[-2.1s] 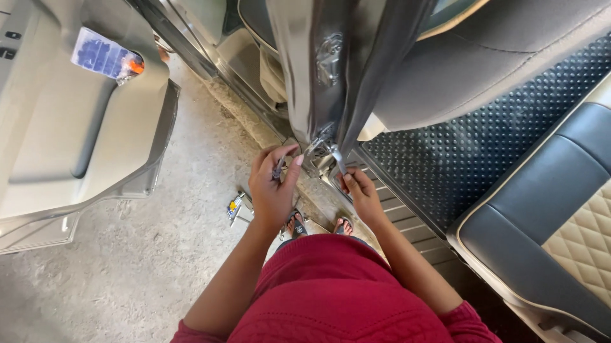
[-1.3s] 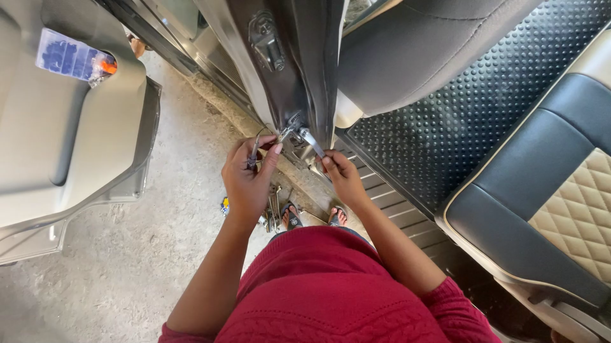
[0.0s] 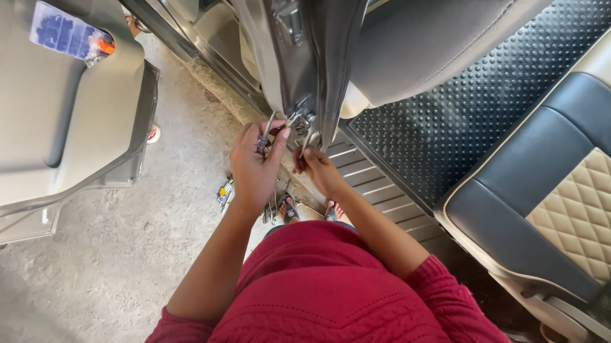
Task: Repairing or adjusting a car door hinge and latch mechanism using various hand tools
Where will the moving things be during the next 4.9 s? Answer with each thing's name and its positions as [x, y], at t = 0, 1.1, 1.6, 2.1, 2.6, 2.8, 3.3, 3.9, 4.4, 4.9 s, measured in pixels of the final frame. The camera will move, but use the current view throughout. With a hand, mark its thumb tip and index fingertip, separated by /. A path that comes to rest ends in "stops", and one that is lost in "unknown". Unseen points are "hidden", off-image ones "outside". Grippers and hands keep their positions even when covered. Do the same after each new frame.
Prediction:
silver ring wrench: [305, 145] [335, 152] [336, 145] [332, 143] [329, 122] stops
test light probe with black wire: [264, 141] [273, 134] [284, 134] [243, 160] [252, 176] [248, 177] [242, 183] [244, 178] [235, 181] [242, 182]
left hand: [285, 130]/[280, 124] [291, 126]/[281, 132] [286, 131]/[277, 134] [262, 163]/[253, 173] [262, 178]/[263, 177] [258, 178]/[260, 179] [253, 183]/[253, 181] [256, 179]/[257, 176] [246, 181]/[248, 177] [255, 182]/[255, 178]
right hand: [306, 147]/[295, 162] [341, 170]/[332, 173] [340, 164]/[330, 164] [338, 160]/[326, 161] [336, 132]/[324, 137] [330, 132]/[317, 138] [334, 125]/[321, 133] [335, 126]/[323, 134] [333, 127]/[323, 140] [328, 131]/[315, 145]

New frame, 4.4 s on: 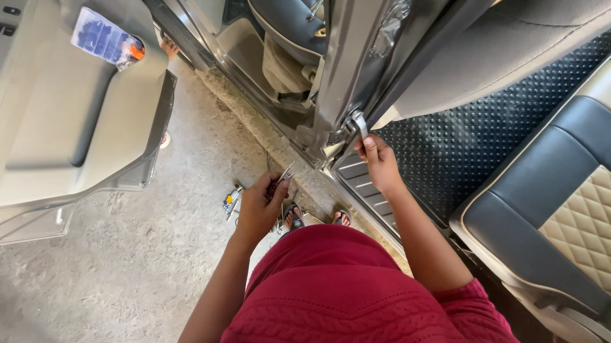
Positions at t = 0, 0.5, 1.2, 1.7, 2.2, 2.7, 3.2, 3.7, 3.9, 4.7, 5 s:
silver ring wrench: [363, 130] [361, 129] [370, 153] [361, 155] [358, 157] [362, 147] [333, 174] [301, 204] [304, 218] [298, 237] [209, 249]
test light probe with black wire: [277, 183] [283, 184] [297, 185] [296, 183] [298, 182] [291, 184] [285, 193] [300, 223] [311, 234] [253, 261] [231, 271]
left hand: [289, 183]/[288, 180] [297, 184]/[295, 181] [307, 184]/[308, 181] [306, 183]/[307, 180] [308, 182]/[309, 180] [302, 183]/[305, 182] [291, 191]/[300, 195] [307, 212]/[306, 215] [317, 222]/[313, 223] [299, 236]/[300, 235] [220, 259]/[229, 255]
right hand: [367, 136]/[355, 149] [363, 139]/[348, 153] [384, 161]/[386, 167] [374, 166]/[374, 172] [370, 167]/[371, 172] [372, 162]/[367, 169] [345, 188]/[336, 193] [320, 226]/[316, 233] [324, 240]/[323, 245] [315, 244]/[314, 246] [297, 239]/[294, 242]

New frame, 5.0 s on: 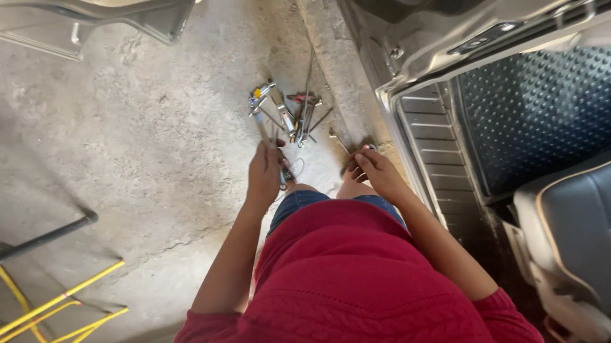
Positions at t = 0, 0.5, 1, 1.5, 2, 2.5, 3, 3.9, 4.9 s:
silver ring wrench: [263, 131] [221, 127] [213, 131] [207, 135] [213, 137] [200, 132] [190, 144] [216, 149] [282, 99]
test light probe with black wire: [282, 164] [230, 142] [223, 142] [217, 147] [223, 148] [209, 145] [199, 155] [224, 162] hidden
left hand: [274, 147]/[283, 146] [226, 142]/[240, 147] [218, 148]/[231, 154] [211, 153]/[225, 158] [217, 152]/[230, 159] [206, 149]/[218, 155] [195, 160]/[208, 166] [223, 160]/[230, 167] [285, 107]/[286, 109]
right hand: [358, 155]/[349, 157] [352, 203]/[350, 201] [343, 213]/[340, 208] [345, 216]/[344, 212] [346, 215]/[345, 211] [343, 211]/[342, 207] [333, 201]/[332, 199] [335, 199]/[333, 197] [300, 130]/[299, 131]

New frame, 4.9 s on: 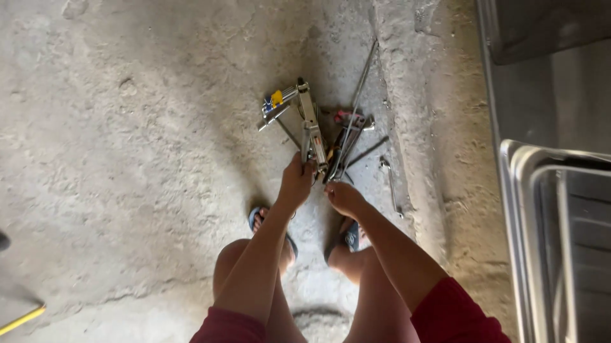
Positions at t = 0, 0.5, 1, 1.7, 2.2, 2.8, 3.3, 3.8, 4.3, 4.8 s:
silver ring wrench: [305, 149] [339, 137] [322, 134] [305, 141] [310, 143] [317, 147] [317, 146] [307, 146] stops
silver scissor jack: [311, 126] [311, 126] [299, 142] [350, 145] [357, 149] stops
yellow and black pliers: [333, 152] [333, 152] [333, 152] [333, 152] [333, 152] [324, 205] [296, 154] stops
red and black pliers: [347, 118] [347, 118] [347, 118] [347, 118] [347, 118] [347, 118] [347, 118] [347, 118] [319, 166] [314, 168]
left hand: [311, 164]/[311, 165] [334, 153]/[330, 142] [320, 154]/[319, 144] [305, 162]/[305, 155] [308, 162]/[307, 157] [314, 165]/[310, 152] [313, 164]/[311, 152] [305, 166]/[300, 153] [302, 167]/[301, 158] [305, 168]/[304, 160]
right hand: [328, 194]/[326, 194] [315, 170]/[319, 161] [305, 164]/[311, 154] [359, 162]/[366, 138] [367, 141]/[362, 141] [326, 184]/[331, 175] [334, 169]/[339, 164] [336, 172]/[336, 157] [325, 174]/[331, 168] [318, 162]/[331, 164]

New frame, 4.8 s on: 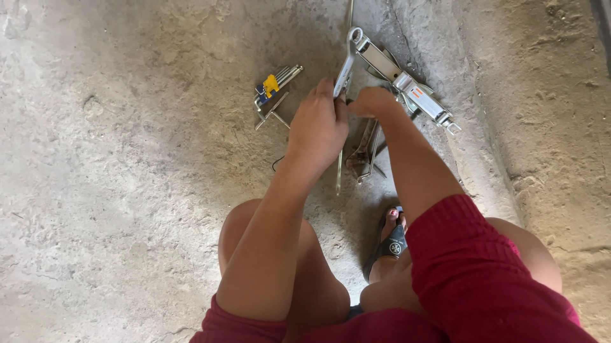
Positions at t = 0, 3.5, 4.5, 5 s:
silver ring wrench: [344, 72] [347, 59] [272, 58] [277, 54]
test light probe with black wire: hidden [351, 77] [296, 65] [300, 67]
red and black pliers: [350, 102] [432, 17] [366, 41] [370, 43]
left hand: [339, 100]/[336, 91] [347, 89]/[346, 86] [314, 45]/[319, 37] [329, 50]/[332, 38]
right hand: [347, 112]/[364, 116] outside/[412, 2] [336, 9]/[379, 27] [344, 30]/[376, 41]

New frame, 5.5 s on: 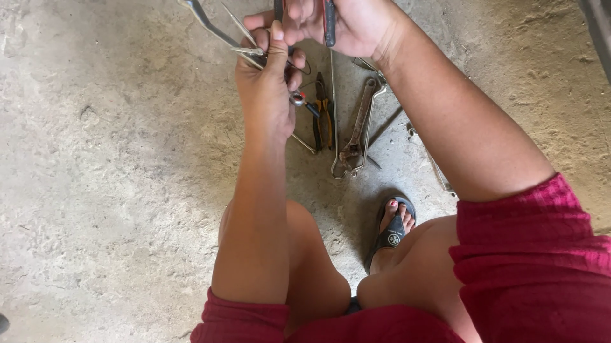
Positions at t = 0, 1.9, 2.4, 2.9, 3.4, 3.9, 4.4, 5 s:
silver ring wrench: [229, 43] [236, 50] [240, 52] [266, 45] [327, 55] [368, 83] [351, 111] [338, 80]
test light probe with black wire: [258, 54] [259, 58] [262, 60] [283, 51] [340, 57] hidden hidden hidden
silver scissor jack: [368, 65] [368, 65] [368, 65] [368, 65] [368, 65] [368, 65] [394, 57] [390, 43]
red and black pliers: [303, 14] hidden hidden [331, 40] [376, 54] [364, 134] [353, 138] [341, 141]
left hand: [280, 28]/[277, 47] [281, 33]/[278, 56] [285, 35]/[277, 59] [295, 26]/[319, 39] [356, 49]/[374, 68] [367, 114]/[354, 110] [344, 135]/[333, 133] [342, 106]/[324, 103]

